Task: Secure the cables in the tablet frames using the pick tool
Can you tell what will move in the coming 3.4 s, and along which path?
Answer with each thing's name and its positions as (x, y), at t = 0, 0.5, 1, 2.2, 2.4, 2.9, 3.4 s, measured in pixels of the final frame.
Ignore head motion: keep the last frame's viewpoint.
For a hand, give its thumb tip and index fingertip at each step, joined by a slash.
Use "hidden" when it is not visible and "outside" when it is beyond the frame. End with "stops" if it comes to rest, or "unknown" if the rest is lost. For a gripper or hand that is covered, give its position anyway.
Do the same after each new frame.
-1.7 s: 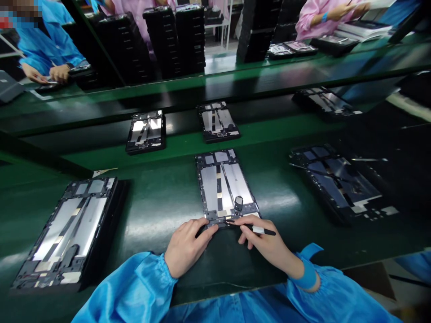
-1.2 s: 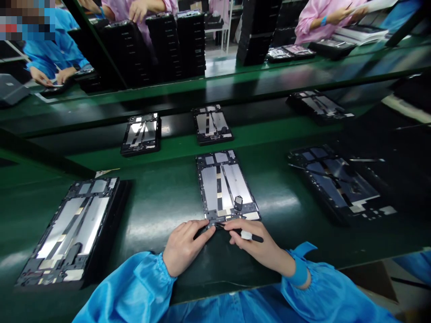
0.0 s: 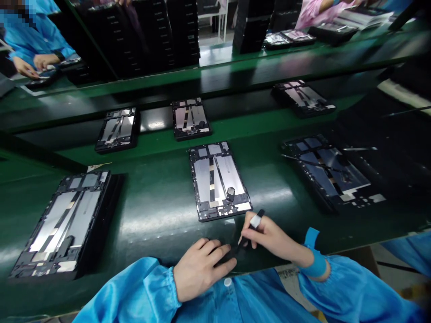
black tweezer-like pick tool with white label: (253, 224) (220, 189) (219, 191) (230, 187) (235, 192) stops
left hand: (226, 267)/(237, 260) (198, 227)/(203, 221) (198, 226)/(203, 220) (195, 226)/(206, 218) stops
right hand: (239, 227)/(245, 232) (203, 197)/(213, 197) (204, 199)/(212, 200) (215, 193)/(221, 197) (222, 194)/(226, 199) (222, 198)/(227, 202) (223, 198)/(227, 203)

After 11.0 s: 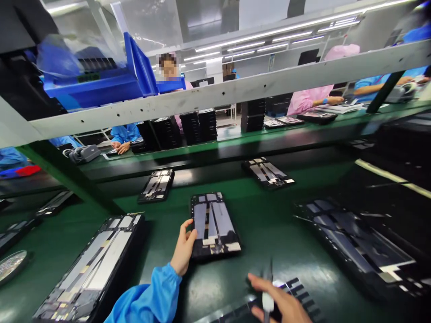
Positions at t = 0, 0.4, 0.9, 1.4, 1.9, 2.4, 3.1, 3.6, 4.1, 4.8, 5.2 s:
black tweezer-like pick tool with white label: (268, 296) (268, 261) (299, 272) (250, 274) (241, 270) (241, 269) (241, 272) (240, 274) (261, 281) (272, 284) (269, 286)
open tablet frame with silver battery: (214, 224) (227, 238) (235, 234) stops
left hand: (197, 225)/(191, 218) (205, 273)/(204, 248) (215, 304)/(217, 280) (223, 285)/(225, 276) (227, 276)/(230, 279) (226, 273)/(229, 275) (222, 284)/(227, 279) (217, 287)/(228, 280) (220, 288)/(228, 278) (217, 288)/(228, 279) (217, 287)/(227, 280)
right hand: (259, 299)/(247, 268) (260, 278)/(254, 247) (283, 278)/(283, 260) (245, 275)/(232, 272) (234, 272)/(228, 271) (233, 272)/(228, 271) (243, 281)/(227, 271) (240, 278)/(226, 268) (248, 275)/(238, 266) (253, 275)/(249, 277) (252, 279)/(247, 280)

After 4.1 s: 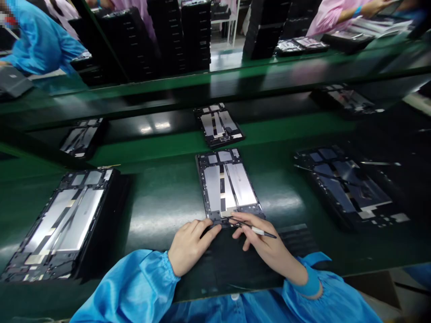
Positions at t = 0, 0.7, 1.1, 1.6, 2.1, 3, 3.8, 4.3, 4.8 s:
black tweezer-like pick tool with white label: (255, 230) (264, 230) (260, 232) (248, 238) (255, 231) (228, 234) (230, 197) stops
left hand: (210, 235)/(219, 226) (207, 235)/(218, 227) (207, 235)/(218, 228) (207, 236)/(217, 229) (201, 267)/(210, 260) (208, 269)/(217, 262) (210, 238)/(215, 232) stops
right hand: (241, 226)/(230, 217) (246, 224)/(240, 224) (244, 227)/(238, 227) (232, 235)/(225, 234) (234, 236)/(235, 235) (214, 241)/(219, 245) (214, 208)/(222, 208) stops

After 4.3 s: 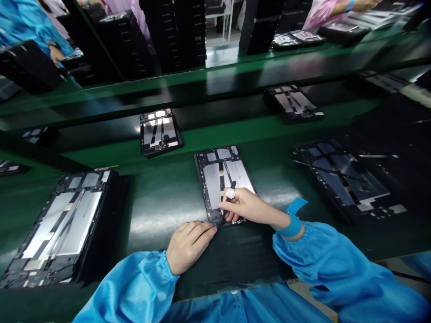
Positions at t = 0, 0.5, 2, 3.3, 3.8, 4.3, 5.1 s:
black tweezer-like pick tool with white label: (229, 196) (229, 196) (248, 199) (280, 191) hidden hidden (274, 200)
open tablet frame with silver battery: (224, 183) (224, 183) (224, 183) (224, 159) (180, 112) stops
open tablet frame with silver battery: (160, 131) (160, 131) (160, 131) (160, 131) (98, 138) (100, 129) (223, 185)
left hand: (210, 235)/(216, 229) (210, 235)/(216, 229) (209, 234)/(219, 225) (228, 193)/(227, 181) (123, 133)/(115, 135) (106, 133)/(105, 138) (219, 230)/(223, 232)
right hand: (217, 206)/(223, 207) (215, 208)/(223, 208) (234, 204)/(238, 210) (261, 187)/(261, 190) unknown

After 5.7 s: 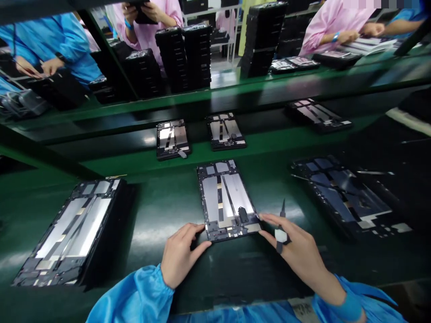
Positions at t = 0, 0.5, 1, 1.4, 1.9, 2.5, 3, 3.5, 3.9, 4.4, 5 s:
black tweezer-like pick tool with white label: (281, 231) (231, 232) (229, 232) (229, 232) (249, 240) (257, 233) (251, 246) (233, 246) (229, 250) (227, 207) (224, 208)
left hand: (209, 241)/(208, 227) (214, 237)/(217, 237) (207, 247)/(216, 237) (205, 246)/(217, 238) (209, 246)/(218, 236) (207, 245)/(218, 236) (197, 258)/(206, 248) (211, 290)/(219, 279) (209, 288)/(219, 279) (208, 249)/(214, 243) (208, 248)/(214, 241)
right hand: (261, 231)/(257, 217) (235, 237)/(217, 234) (234, 238)/(215, 226) (231, 235)/(215, 226) (235, 237)/(228, 233) (241, 231)/(239, 234) (233, 246)/(230, 243) (217, 254)/(221, 257) (217, 257)/(222, 262) (213, 218)/(222, 220) (212, 221)/(217, 223)

